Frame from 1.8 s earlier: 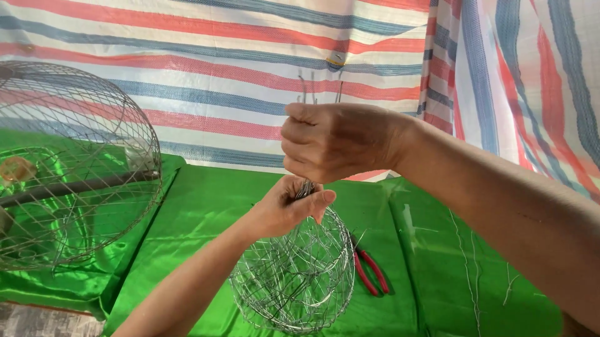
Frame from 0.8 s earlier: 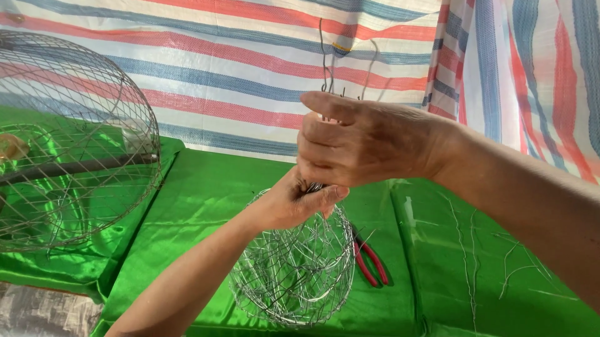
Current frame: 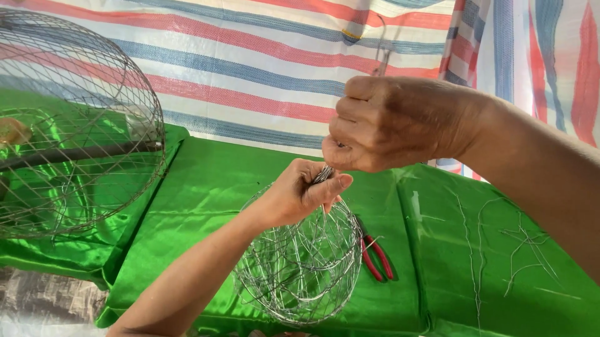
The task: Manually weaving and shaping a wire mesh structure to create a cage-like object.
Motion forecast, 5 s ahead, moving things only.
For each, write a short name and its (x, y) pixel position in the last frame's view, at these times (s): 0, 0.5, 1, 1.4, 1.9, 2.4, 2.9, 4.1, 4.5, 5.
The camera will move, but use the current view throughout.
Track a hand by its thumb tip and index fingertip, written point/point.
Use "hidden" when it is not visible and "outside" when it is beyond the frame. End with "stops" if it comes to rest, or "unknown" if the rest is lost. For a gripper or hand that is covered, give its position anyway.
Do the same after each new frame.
small silver woven wire cage: (300, 245) (301, 243) (299, 241) (289, 237) (302, 221) (301, 221) (295, 222) (285, 225) (280, 227) (277, 232)
left hand: (348, 181)/(328, 207) (359, 175)/(327, 197) (351, 186)/(351, 193) (322, 190)/(325, 135) (308, 214)/(304, 185) (284, 227)/(257, 191) (258, 255)/(244, 225) (297, 228)/(288, 204) (304, 237)/(288, 204) (277, 234)/(268, 214)
right hand: (343, 119)/(360, 138) (373, 123)/(393, 155) (362, 131)/(296, 156) (387, 217)/(406, 189) (344, 231)/(350, 214) (347, 227)/(352, 203) (333, 239)/(345, 208) (297, 259)/(310, 233) (282, 264)/(295, 237) (272, 278)/(281, 246)

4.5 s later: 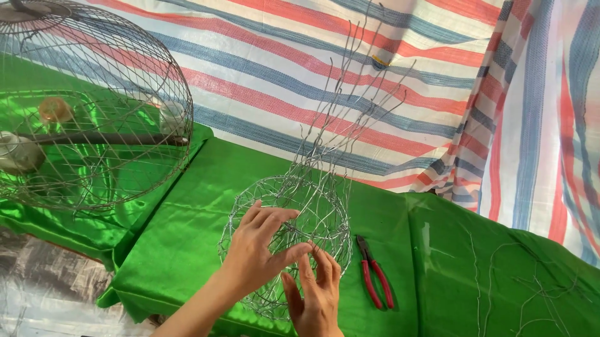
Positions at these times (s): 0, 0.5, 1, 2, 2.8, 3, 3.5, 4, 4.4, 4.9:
small silver woven wire cage: (287, 236) (283, 240) (278, 249) (270, 250) (274, 248) (272, 250) (266, 243) (250, 225) (250, 221) (287, 240)
left hand: (309, 249)/(297, 215) (282, 242)/(277, 221) (282, 256)/(274, 238) (280, 257)/(267, 245) (239, 259)/(215, 225) (226, 274)/(205, 227) (213, 253)/(210, 212) (194, 223)/(200, 195) (199, 219)/(201, 192) (255, 245)/(242, 206)
right hand: (282, 274)/(300, 248) (271, 285)/(285, 254) (299, 255)/(310, 215) (288, 261)/(295, 236) (324, 260)/(331, 233) (318, 260)/(325, 235) (308, 261)/(322, 231) (286, 229)/(303, 201) (288, 221)/(302, 197) (338, 250)/(343, 227)

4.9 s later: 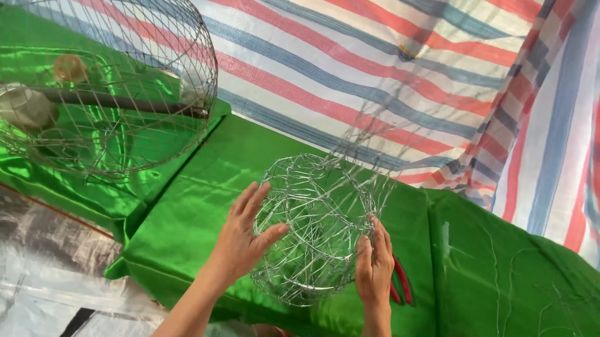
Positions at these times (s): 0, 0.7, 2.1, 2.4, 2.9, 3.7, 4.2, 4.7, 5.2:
small silver woven wire cage: (314, 225) (295, 224) (301, 230) (308, 228) (287, 215) (283, 216) (295, 222) (298, 212) (289, 220)
left hand: (285, 226)/(270, 183) (238, 219)/(237, 181) (200, 207)/(235, 200) (218, 203)/(240, 198) (235, 256)/(208, 207) (264, 269)/(239, 211) (250, 279)/(244, 214) (242, 241)/(239, 198) (218, 263)/(227, 211)
right hand: (366, 240)/(371, 217) (336, 247)/(359, 214) (367, 266)/(363, 246) (365, 275)/(361, 261) (327, 285)/(331, 268) (351, 264)/(350, 243) (344, 281)/(346, 258) (325, 286)/(329, 271) (349, 285)/(353, 270)

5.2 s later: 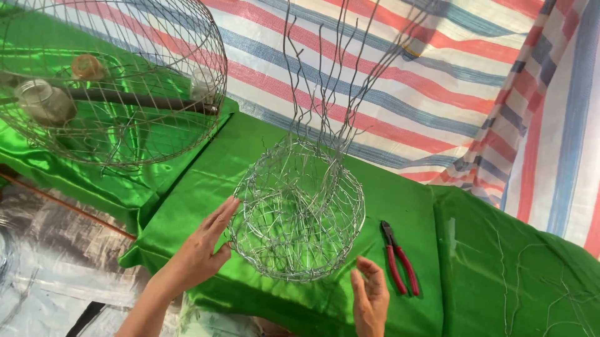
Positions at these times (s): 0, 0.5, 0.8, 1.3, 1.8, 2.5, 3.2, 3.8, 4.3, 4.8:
small silver woven wire cage: (297, 206) (295, 208) (292, 205) (294, 192) (314, 177) (316, 177) (323, 175) (302, 175) (284, 178) (283, 179)
left hand: (228, 250)/(236, 199) (235, 231)/(225, 192) (235, 233)/(224, 199) (225, 224)/(231, 197) (265, 200)/(242, 177) (303, 223)/(267, 188) (307, 213)/(303, 196) (273, 215)/(273, 204) (256, 231)/(256, 223) (257, 237)/(258, 231)
right hand: (355, 274)/(359, 260) (324, 235)/(339, 207) (345, 252)/(363, 220) (358, 218)/(358, 201) (360, 216)/(362, 190) (371, 210)/(356, 196) (370, 214)/(355, 204) (337, 236)/(343, 226) (264, 233)/(247, 225) (259, 226)/(247, 222)

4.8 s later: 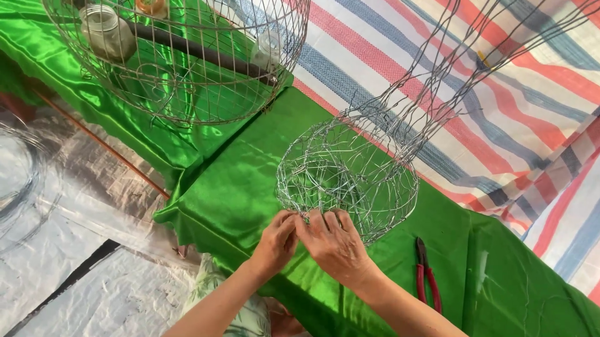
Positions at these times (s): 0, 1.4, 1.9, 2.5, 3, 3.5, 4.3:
small silver woven wire cage: (348, 176) (355, 180) (337, 178) (335, 178) (351, 174) (345, 177) (355, 192)
left hand: (300, 226)/(302, 220) (311, 230)/(311, 222) (357, 248)/(343, 229) (279, 182)/(271, 163) (291, 143)/(297, 132) (294, 216)/(277, 183) (349, 226)/(346, 206)
right hand: (312, 220)/(302, 213) (391, 229)/(393, 221) (404, 227)/(391, 216) (377, 226)/(383, 213) (370, 230)/(372, 230) (357, 233)/(357, 237) (307, 262)/(306, 252)

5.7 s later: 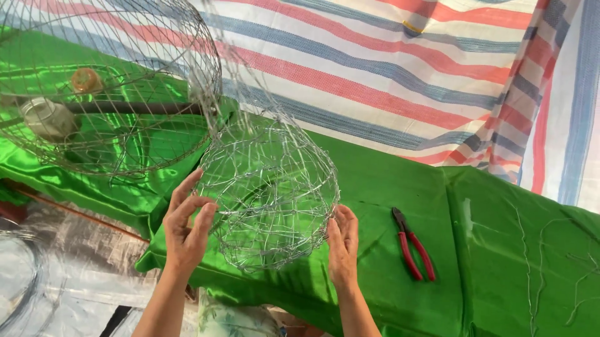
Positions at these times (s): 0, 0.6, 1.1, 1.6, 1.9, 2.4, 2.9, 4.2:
small silver woven wire cage: (268, 192) (287, 197) (322, 200) (349, 197) (344, 201) (314, 197) (311, 199) (310, 194)
left hand: (210, 206)/(218, 207) (217, 220)/(223, 222) (243, 199)/(242, 182) (209, 225)/(201, 203) (177, 229)/(173, 209) (287, 241)/(282, 222) (308, 214)/(304, 202) (302, 215)/(301, 204)
right hand: (332, 223)/(337, 207) (367, 235)/(342, 238) (375, 250)/(365, 257) (409, 248)/(394, 248) (408, 248)/(392, 252) (371, 247)/(354, 249) (354, 255)/(342, 237) (331, 243)/(335, 228)

